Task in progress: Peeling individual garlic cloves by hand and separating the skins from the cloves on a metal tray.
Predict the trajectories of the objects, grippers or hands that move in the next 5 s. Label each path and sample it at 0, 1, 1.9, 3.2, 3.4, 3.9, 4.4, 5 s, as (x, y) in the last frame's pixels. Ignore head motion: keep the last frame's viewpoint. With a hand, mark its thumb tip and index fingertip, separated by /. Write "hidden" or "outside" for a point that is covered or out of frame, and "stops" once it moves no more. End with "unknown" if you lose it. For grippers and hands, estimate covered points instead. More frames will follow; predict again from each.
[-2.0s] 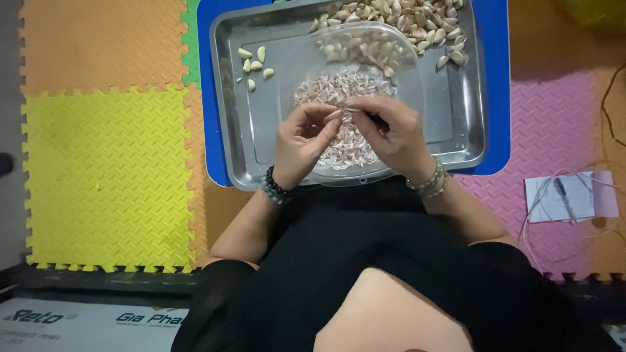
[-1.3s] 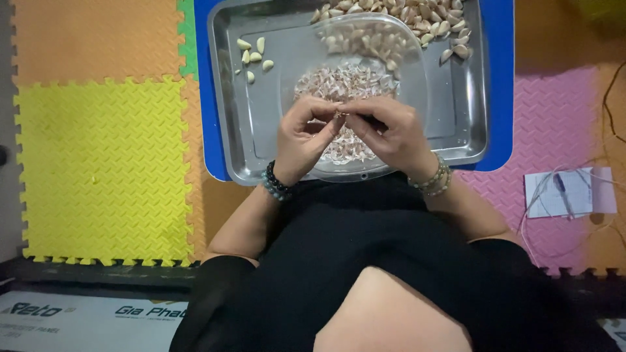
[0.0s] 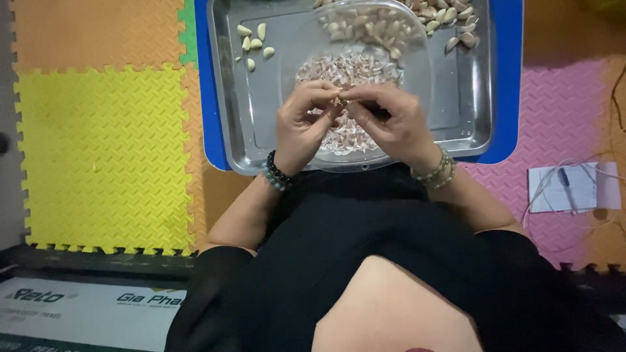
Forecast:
small black-handled knife: (379, 111) (377, 115) (379, 115) (394, 107) (400, 104) (381, 118) (380, 115) (384, 111)
right hand: (348, 100)/(343, 92) (346, 100)/(343, 97) (350, 103)/(341, 96) (366, 94)/(358, 88) (375, 91)/(367, 77) (349, 113)/(345, 101) (353, 107)/(348, 100) (355, 106)/(349, 90)

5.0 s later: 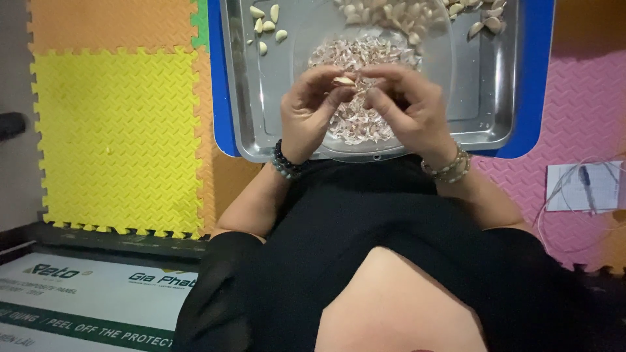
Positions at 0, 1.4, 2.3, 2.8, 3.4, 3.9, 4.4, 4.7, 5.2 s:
garlic clove: (344, 81) (360, 94) (359, 94) (352, 89) (349, 88) (342, 85) (341, 82) (344, 82) (349, 85)
left hand: (347, 94)/(342, 73) (364, 101)/(359, 86) (364, 99)/(362, 88) (355, 100)/(349, 82) (364, 100)/(351, 76) (350, 93)/(339, 79) (350, 90)/(338, 73) (351, 89)/(339, 71) (355, 89)/(347, 73)
right hand: (369, 92)/(363, 75) (367, 92)/(361, 85) (369, 91)/(358, 88) (375, 94)/(370, 80) (364, 88)/(353, 84) (379, 75)/(366, 70) (366, 85)/(363, 65) (369, 81)/(365, 72) (355, 87)/(350, 80)

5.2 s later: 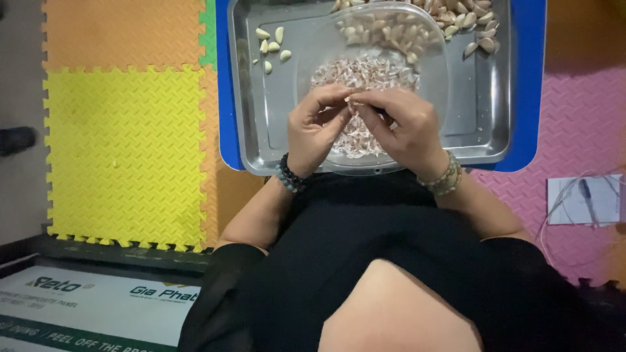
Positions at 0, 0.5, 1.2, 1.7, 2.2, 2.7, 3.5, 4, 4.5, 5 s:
garlic clove: (350, 101) (350, 102) (350, 100) (344, 96) (349, 98) (351, 99) (354, 97) (341, 90) (337, 87) (355, 102)
small black-handled knife: (387, 117) (387, 116) (391, 116) (455, 119) (439, 119) (441, 120) (440, 125) (441, 124) (433, 124) (393, 116)
left hand: (356, 105)/(349, 90) (357, 106)/(351, 90) (356, 107)/(350, 91) (353, 104)/(345, 86) (355, 107)/(349, 91) (358, 106)/(353, 91) (359, 106)/(355, 93) (343, 95)/(344, 82) (332, 92)/(337, 76) (361, 107)/(356, 94)
right hand: (356, 103)/(352, 97) (358, 99)/(351, 96) (359, 99)/(354, 93) (381, 91)/(370, 84) (356, 100)/(353, 92) (359, 102)/(354, 95) (366, 102)/(355, 92) (365, 99)/(357, 89) (353, 108)/(348, 98) (365, 102)/(360, 94)

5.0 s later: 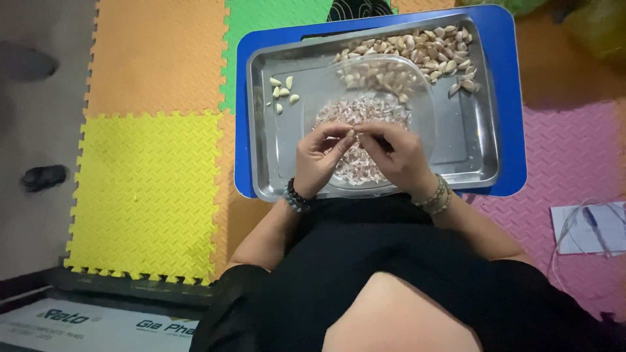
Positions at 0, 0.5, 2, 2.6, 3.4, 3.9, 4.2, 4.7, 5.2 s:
small black-handled knife: (384, 144) (388, 144) (385, 144) (386, 144) (388, 143) (430, 151) (431, 151) (391, 141) (388, 146)
left hand: (358, 138)/(353, 127) (360, 140)/(355, 131) (359, 139)/(354, 130) (358, 139)/(353, 132) (359, 143)/(354, 136) (358, 140)/(353, 135) (358, 140)/(352, 135) (342, 130)/(340, 121) (349, 137)/(350, 125)
right hand: (360, 133)/(355, 126) (362, 132)/(357, 130) (363, 130)/(354, 126) (361, 133)/(357, 129) (362, 134)/(358, 131) (364, 133)/(358, 129) (363, 132)/(358, 129) (373, 128)/(365, 117) (363, 133)/(353, 128)

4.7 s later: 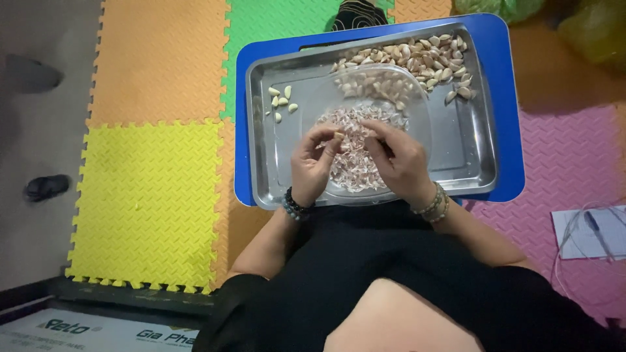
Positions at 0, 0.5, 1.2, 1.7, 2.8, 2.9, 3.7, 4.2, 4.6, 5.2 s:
garlic clove: (338, 136) (347, 140) (351, 142) (351, 143) (352, 140) (352, 140) (340, 135) (356, 139) (356, 145) (348, 142)
left hand: (339, 138)/(337, 130) (347, 145)/(346, 134) (351, 148)/(350, 137) (350, 147)/(349, 136) (349, 146)/(349, 136) (349, 146)/(350, 136) (333, 139)/(334, 131) (356, 153)/(355, 127) (358, 152)/(358, 136) (353, 149)/(351, 131)
right hand: (369, 136)/(361, 126) (359, 142)/(350, 137) (362, 143)/(355, 140) (360, 144)/(354, 139) (358, 144)/(353, 139) (358, 144)/(352, 139) (369, 135)/(361, 132) (363, 142)/(357, 140) (372, 134)/(365, 132) (357, 143)/(354, 133)

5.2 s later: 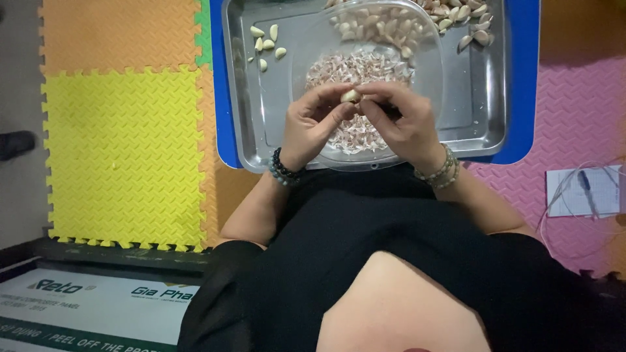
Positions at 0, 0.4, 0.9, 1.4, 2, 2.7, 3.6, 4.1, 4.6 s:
right hand: (361, 97)/(357, 85) (365, 97)/(357, 86) (364, 91)/(357, 86) (375, 84)/(367, 79) (362, 94)/(356, 86) (362, 94)/(356, 90) (364, 95)/(357, 88) (369, 93)/(360, 86) (364, 95)/(360, 91)

